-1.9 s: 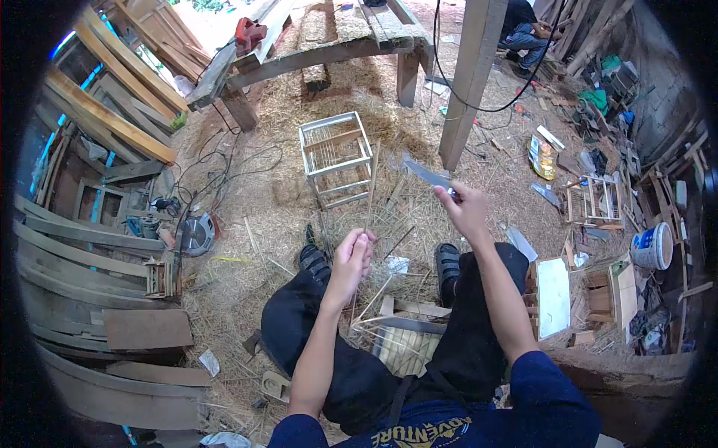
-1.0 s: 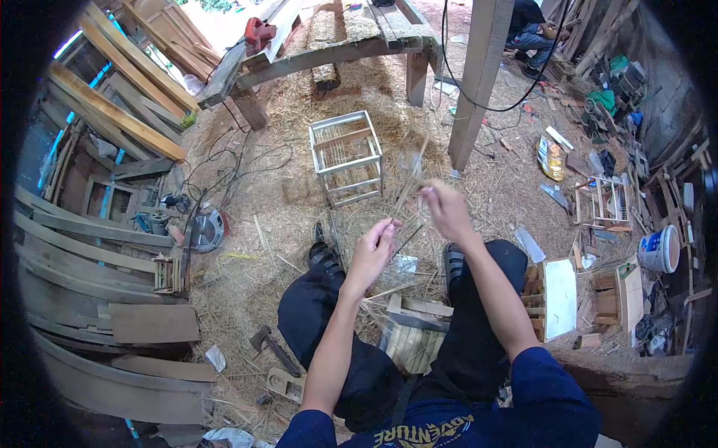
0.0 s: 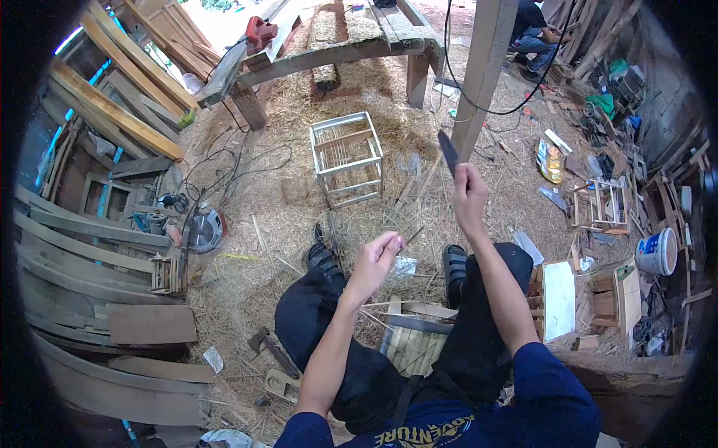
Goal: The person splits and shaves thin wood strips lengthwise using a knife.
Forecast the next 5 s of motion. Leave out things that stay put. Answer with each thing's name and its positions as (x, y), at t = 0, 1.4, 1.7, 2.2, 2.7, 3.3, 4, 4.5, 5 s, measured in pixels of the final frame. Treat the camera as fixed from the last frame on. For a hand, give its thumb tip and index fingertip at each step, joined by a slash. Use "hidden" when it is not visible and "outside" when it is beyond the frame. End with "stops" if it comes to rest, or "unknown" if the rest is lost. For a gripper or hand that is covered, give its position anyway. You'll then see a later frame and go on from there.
knife with steel blade: (452, 158) (432, 161) (432, 162) (424, 166) (414, 181) (405, 196) (411, 177) (399, 188) (401, 195)
long thin wood strip: (405, 224) (406, 226) (408, 225) (404, 224) (401, 222) (400, 224) (399, 219) (393, 218) (394, 215)
left hand: (398, 239)/(403, 250) (402, 235)/(408, 249) (405, 237)/(409, 251) (402, 233)/(407, 249) (402, 230)/(406, 242) (400, 231)/(402, 243) (397, 226)/(401, 239) (392, 225)/(391, 236) (393, 223)/(391, 233)
right hand: (448, 178)/(446, 179) (437, 169)/(440, 179) (437, 169)/(439, 183) (430, 174)/(432, 180) (430, 182)/(427, 190) (421, 192)/(419, 197) (424, 181)/(420, 190) (411, 192)/(411, 199) (411, 196)/(410, 202)

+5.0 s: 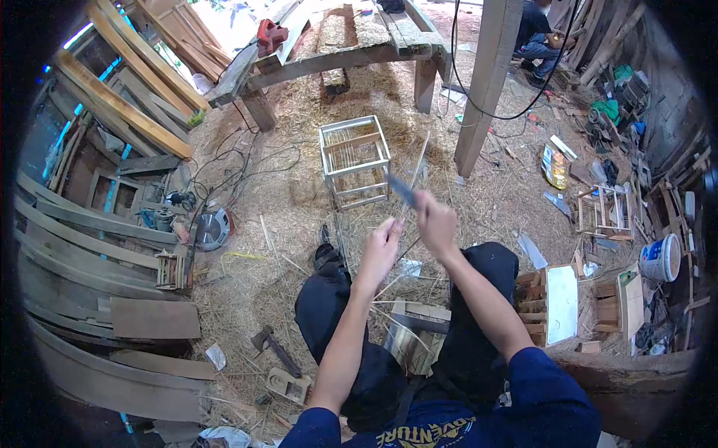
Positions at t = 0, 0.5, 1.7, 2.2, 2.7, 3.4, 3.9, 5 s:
knife with steel blade: (407, 195) (409, 189) (404, 208) (410, 195) (410, 195) (436, 166) (406, 211) (454, 161)
long thin wood strip: (401, 214) (402, 210) (411, 199) (402, 214) (395, 208) (403, 219) (408, 223) (420, 212)
left hand: (399, 222)/(398, 232) (401, 218)/(402, 230) (409, 223)/(412, 231) (394, 226)/(400, 227) (383, 234)/(390, 238) (393, 235)/(398, 242) (398, 240)/(399, 239) (404, 242)/(406, 224)
right hand: (417, 196)/(416, 202) (414, 202)/(415, 207) (413, 214)/(404, 229) (416, 203)/(409, 216) (425, 196)/(424, 200) (443, 173)/(443, 189) (424, 205)/(424, 210) (458, 168)/(454, 176)

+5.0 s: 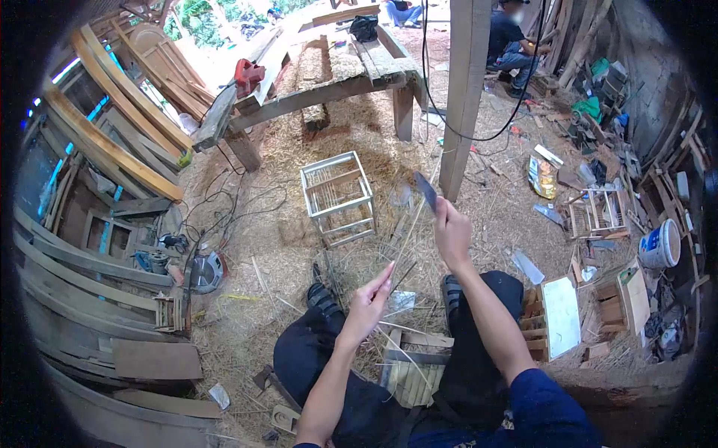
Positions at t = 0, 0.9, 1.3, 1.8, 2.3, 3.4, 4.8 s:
knife with steel blade: (431, 196) (416, 197) (412, 206) (436, 191) (395, 245) (392, 239) (373, 255)
long thin wood strip: (399, 253) (383, 260) (383, 259) (393, 258) (394, 257) (386, 260) (383, 249)
left hand: (386, 284)/(387, 266) (374, 283)/(374, 261) (376, 286)/(375, 267) (380, 288)/(381, 268) (385, 283)/(385, 264) (384, 272)/(389, 276) (378, 269)/(381, 276)
right hand: (435, 203)/(433, 211) (425, 203)/(422, 214) (421, 215)/(418, 218) (444, 197)/(436, 209) (414, 234)/(414, 237) (402, 240)/(404, 245) (390, 247)/(390, 248)

